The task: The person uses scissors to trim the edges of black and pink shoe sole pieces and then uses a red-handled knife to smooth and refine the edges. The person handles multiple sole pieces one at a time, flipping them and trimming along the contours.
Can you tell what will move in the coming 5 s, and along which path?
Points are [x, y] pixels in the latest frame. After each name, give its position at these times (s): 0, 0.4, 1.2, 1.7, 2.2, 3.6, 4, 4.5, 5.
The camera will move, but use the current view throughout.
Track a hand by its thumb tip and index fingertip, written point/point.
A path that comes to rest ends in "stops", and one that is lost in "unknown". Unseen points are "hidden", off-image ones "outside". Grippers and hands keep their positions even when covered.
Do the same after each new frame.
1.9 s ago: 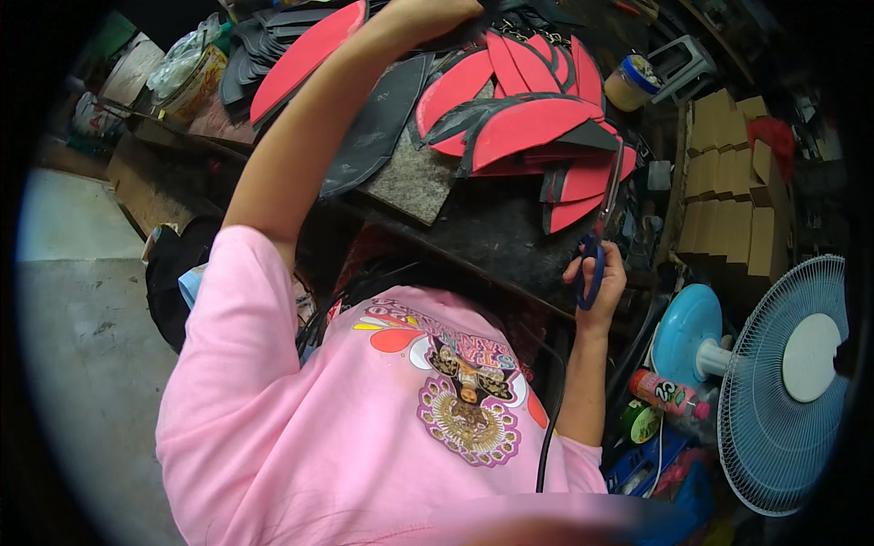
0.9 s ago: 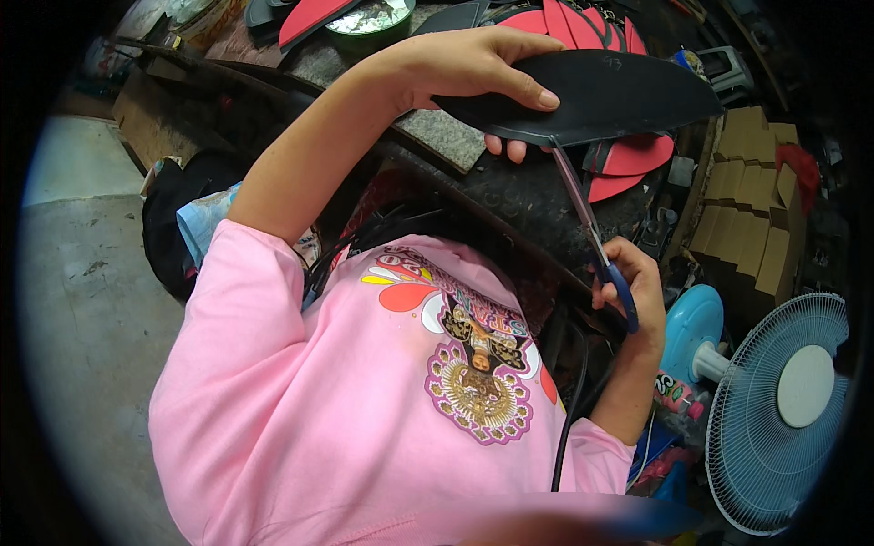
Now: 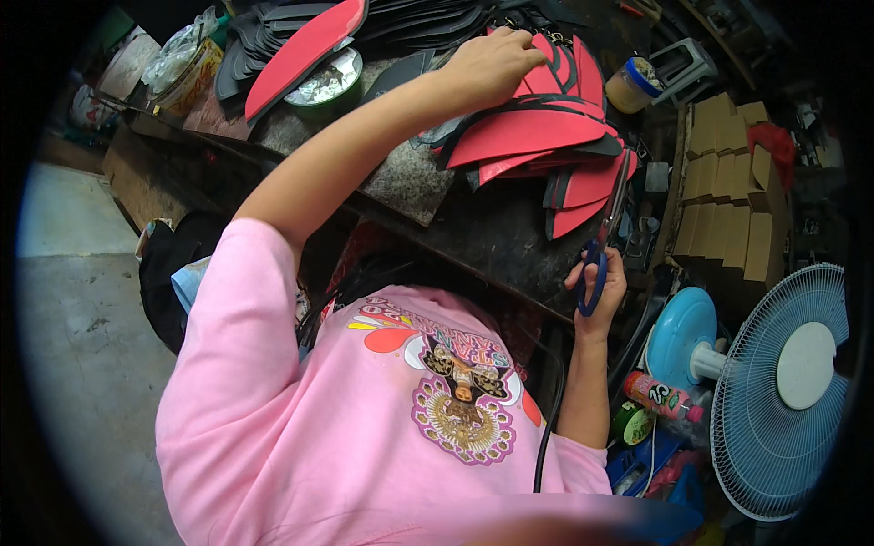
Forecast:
blue-handled scissors: [604, 238] [607, 238] [564, 249] [569, 263] [576, 267] [607, 238] [582, 242] [556, 253] [560, 260]
black and pink sole piece: hidden [517, 77] [541, 92] [553, 120] [556, 131] [538, 138] [538, 138] [538, 138] hidden
black and pink sole piece: hidden hidden hidden [501, 66] [501, 66] [527, 63] [520, 55] [541, 109] [540, 134]
left hand: [520, 77]/[541, 60] [521, 61]/[553, 53] [511, 116]/[508, 96] [509, 133]/[513, 124] [513, 145]/[519, 123] [497, 50]/[526, 29] [516, 71]/[517, 44] [527, 126]/[533, 101] [519, 144]/[532, 122]
right hand: [584, 260]/[588, 253] [590, 263]/[590, 252] [556, 293]/[554, 267] [572, 311]/[567, 283] [565, 302]/[578, 286] [590, 263]/[589, 254] [563, 263]/[572, 256] [551, 295]/[553, 273] [554, 302]/[567, 278]

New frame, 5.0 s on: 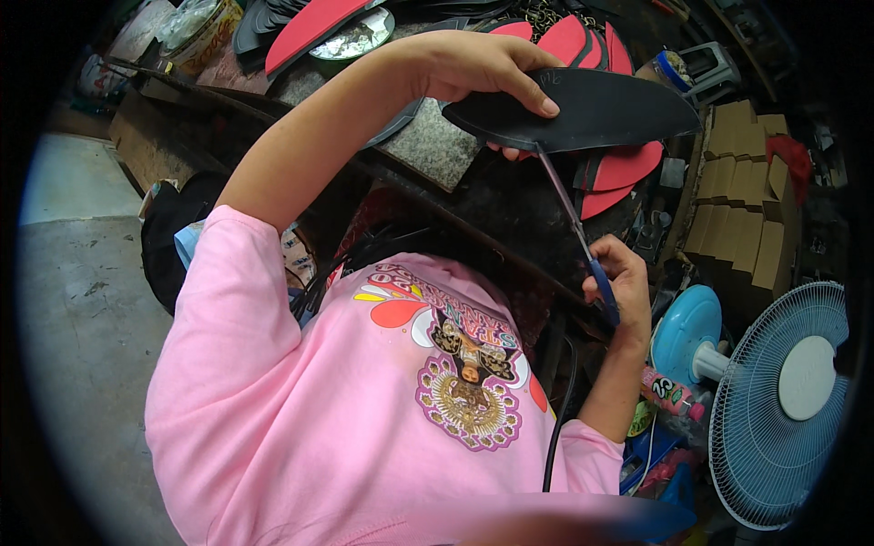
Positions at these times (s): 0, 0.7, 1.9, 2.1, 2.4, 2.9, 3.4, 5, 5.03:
blue-handled scissors: [582, 240] [627, 224] [667, 237] [632, 230] [695, 253] [600, 252] [592, 264] [620, 231] [621, 231]
black and pink sole piece: [563, 38] [563, 38] [553, 243] [561, 243] [632, 154] [584, 106] [577, 120] [591, 109] [591, 109]
left hand: [556, 116]/[566, 98] [583, 91]/[577, 54] [533, 217]/[535, 188] [568, 209]/[564, 184] [568, 277]/[566, 225] [575, 123]/[578, 96] [579, 125]/[581, 112] [564, 74]/[561, 46] [563, 71]/[560, 47]
right hand: [572, 281]/[586, 259] [610, 253]/[608, 239] [631, 265]/[632, 234] [575, 264]/[610, 230] [635, 255]/[663, 215] [588, 292]/[587, 266] [579, 313]/[592, 284] [600, 266]/[600, 248] [601, 266]/[601, 247]

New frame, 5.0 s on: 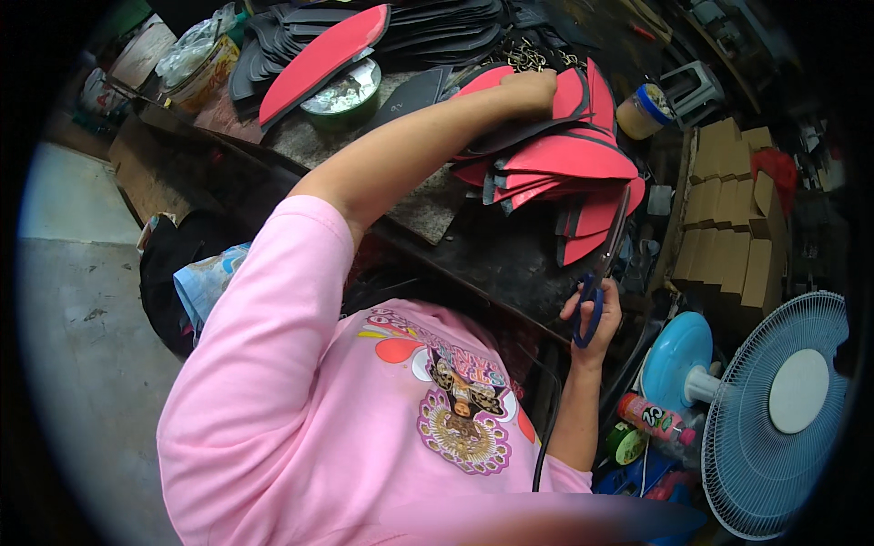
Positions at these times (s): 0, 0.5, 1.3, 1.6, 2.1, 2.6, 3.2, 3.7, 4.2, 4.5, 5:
blue-handled scissors: [602, 266] [609, 260] [672, 248] [591, 278] [587, 291] [615, 266] [622, 238] stops
black and pink sole piece: [564, 93] [562, 65] [615, 201] [578, 130] [575, 159] [591, 81] [590, 85] [581, 108] [552, 115] [565, 134] [565, 134]
left hand: [546, 108]/[543, 83] [573, 21]/[570, 24] [586, 253]/[595, 227] [561, 156]/[560, 147] [551, 173]/[552, 159] [529, 119]/[542, 95] [542, 116]/[543, 97] [566, 149]/[567, 83] [544, 221]/[577, 143] [594, 74]/[575, 43] [604, 115]/[586, 82]
right hand: [583, 302]/[584, 283] [594, 297]/[590, 275] [600, 258]/[637, 245] [587, 326]/[578, 293] [585, 337]/[589, 310] [596, 287]/[604, 282] [608, 250]/[604, 249] stops

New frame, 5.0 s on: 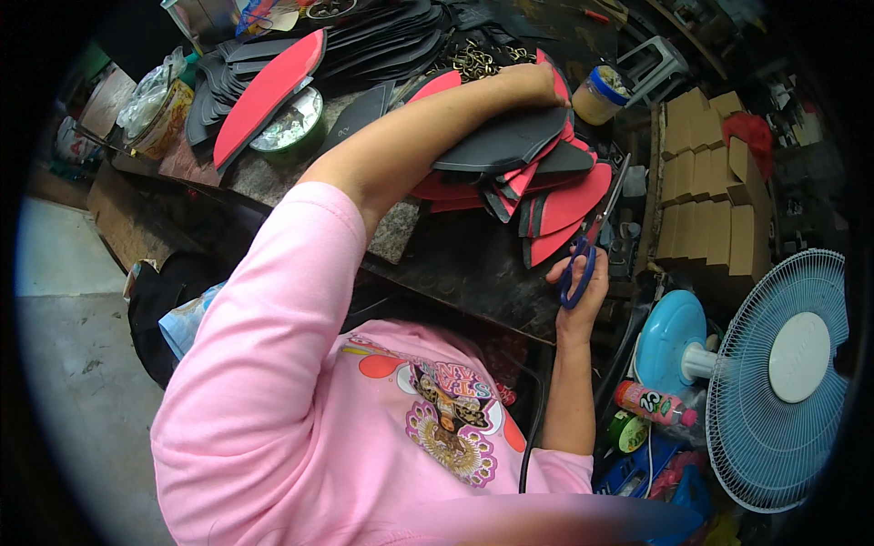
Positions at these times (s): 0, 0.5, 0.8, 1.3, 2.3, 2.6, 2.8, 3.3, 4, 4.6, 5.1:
blue-handled scissors: [594, 235] [593, 233] [593, 236] [593, 235] [596, 231] [599, 234] [598, 236] [580, 218] [659, 291] [538, 293] [525, 306]
black and pink sole piece: hidden hidden hidden hidden hidden [460, 47] [433, 174] [423, 214] [438, 286] [445, 324] [356, 312]
left hand: [561, 110]/[540, 78] [549, 100]/[538, 86] [555, 90]/[546, 90] [551, 90]/[537, 89] outside [508, 51]/[510, 37] [502, 115]/[505, 93] [521, 116]/[536, 93] [461, 215]/[468, 201] [492, 243]/[509, 196] [455, 194]/[461, 191]
right hand: [578, 250]/[575, 250] [583, 252]/[571, 251] [579, 253]/[575, 253] [579, 252]/[576, 253] [584, 248]/[578, 249] [585, 250]/[579, 250] [582, 251]/[577, 249] [523, 257]/[548, 229] [598, 316]/[623, 271] [497, 342]/[523, 306] [522, 368]/[524, 327]

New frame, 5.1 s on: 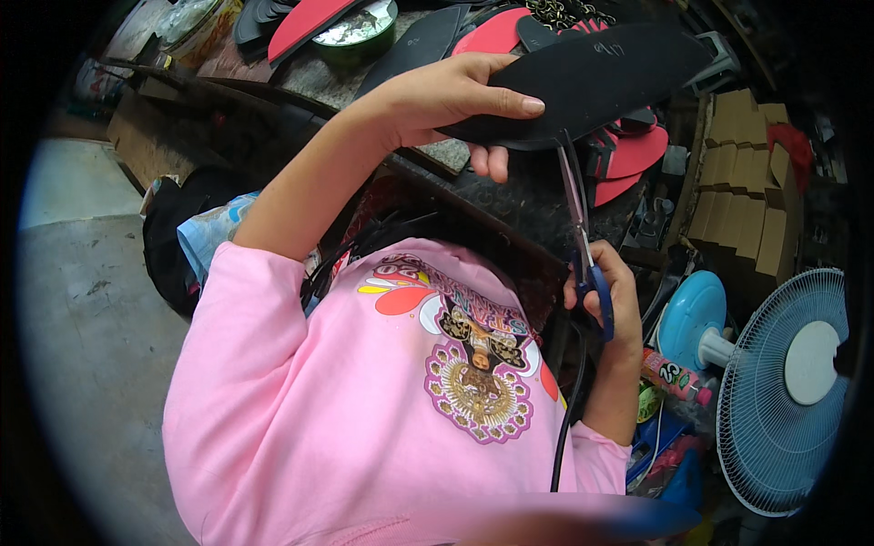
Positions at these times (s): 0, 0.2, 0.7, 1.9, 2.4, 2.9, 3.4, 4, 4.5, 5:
blue-handled scissors: [582, 239] [586, 243] [587, 245] [645, 72] [662, 95] [637, 154] [640, 160] [609, 177] [609, 214] [606, 231]
black and pink sole piece: [580, 86] [568, 95] [559, 105] [541, 23] [518, 11] stops
black and pink sole piece: [588, 68] [588, 68] [588, 68] [588, 68] [588, 68] [609, 63] [569, 45] [621, 42] [597, 65] [597, 84]
left hand: [544, 102]/[541, 108] [535, 102]/[532, 113] [530, 110]/[524, 120] [523, 52]/[511, 3] [573, 61]/[531, 48] [584, 106]/[554, 83] [559, 78]/[562, 72] [578, 82]/[594, 60] [564, 84]/[565, 63] [560, 92]/[573, 76]
right hand: [575, 300]/[574, 263] [591, 307]/[583, 265] [593, 300]/[589, 268] [609, 88]/[632, 88] [619, 110]/[640, 107] [626, 173]/[614, 180] [636, 177]/[619, 186] [597, 182]/[605, 199] [621, 268]/[594, 243] [613, 284]/[603, 255]

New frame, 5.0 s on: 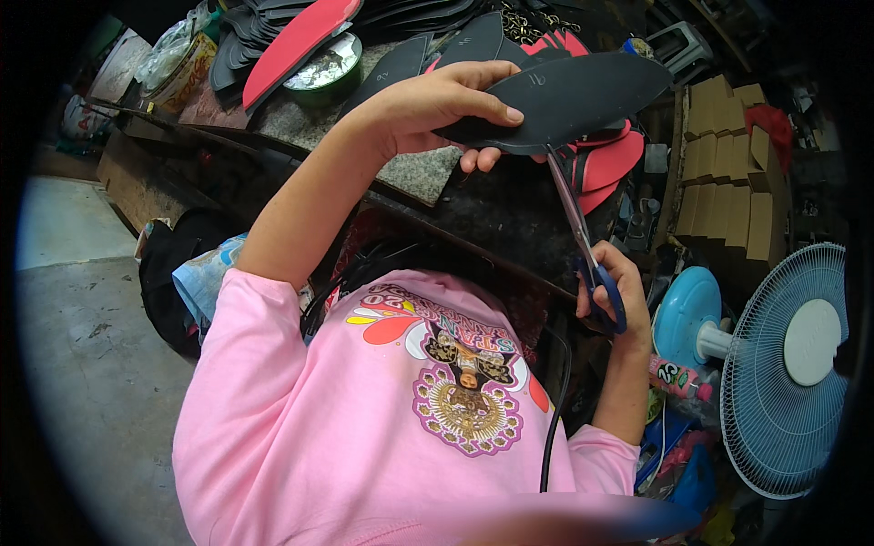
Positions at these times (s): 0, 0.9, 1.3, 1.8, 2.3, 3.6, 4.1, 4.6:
blue-handled scissors: [584, 246] [576, 238] [583, 225] [605, 222] [617, 225] [626, 220] [621, 222] [626, 115]
black and pink sole piece: [560, 101] [546, 108] [481, 22] [495, 34] [463, 47] stops
left hand: [521, 116]/[536, 96] [518, 123]/[525, 100] [470, 37]/[466, 15] [491, 70]/[490, 26] [519, 157]/[531, 97] [495, 107]/[509, 83] [493, 119]/[512, 90] [493, 129]/[517, 94]
right hand: [594, 298]/[585, 268] [571, 277]/[587, 262] [565, 256]/[578, 243] [590, 253]/[587, 239] [608, 256]/[594, 237] [617, 240]/[605, 230] [607, 242]/[601, 231] [613, 136]/[616, 136]

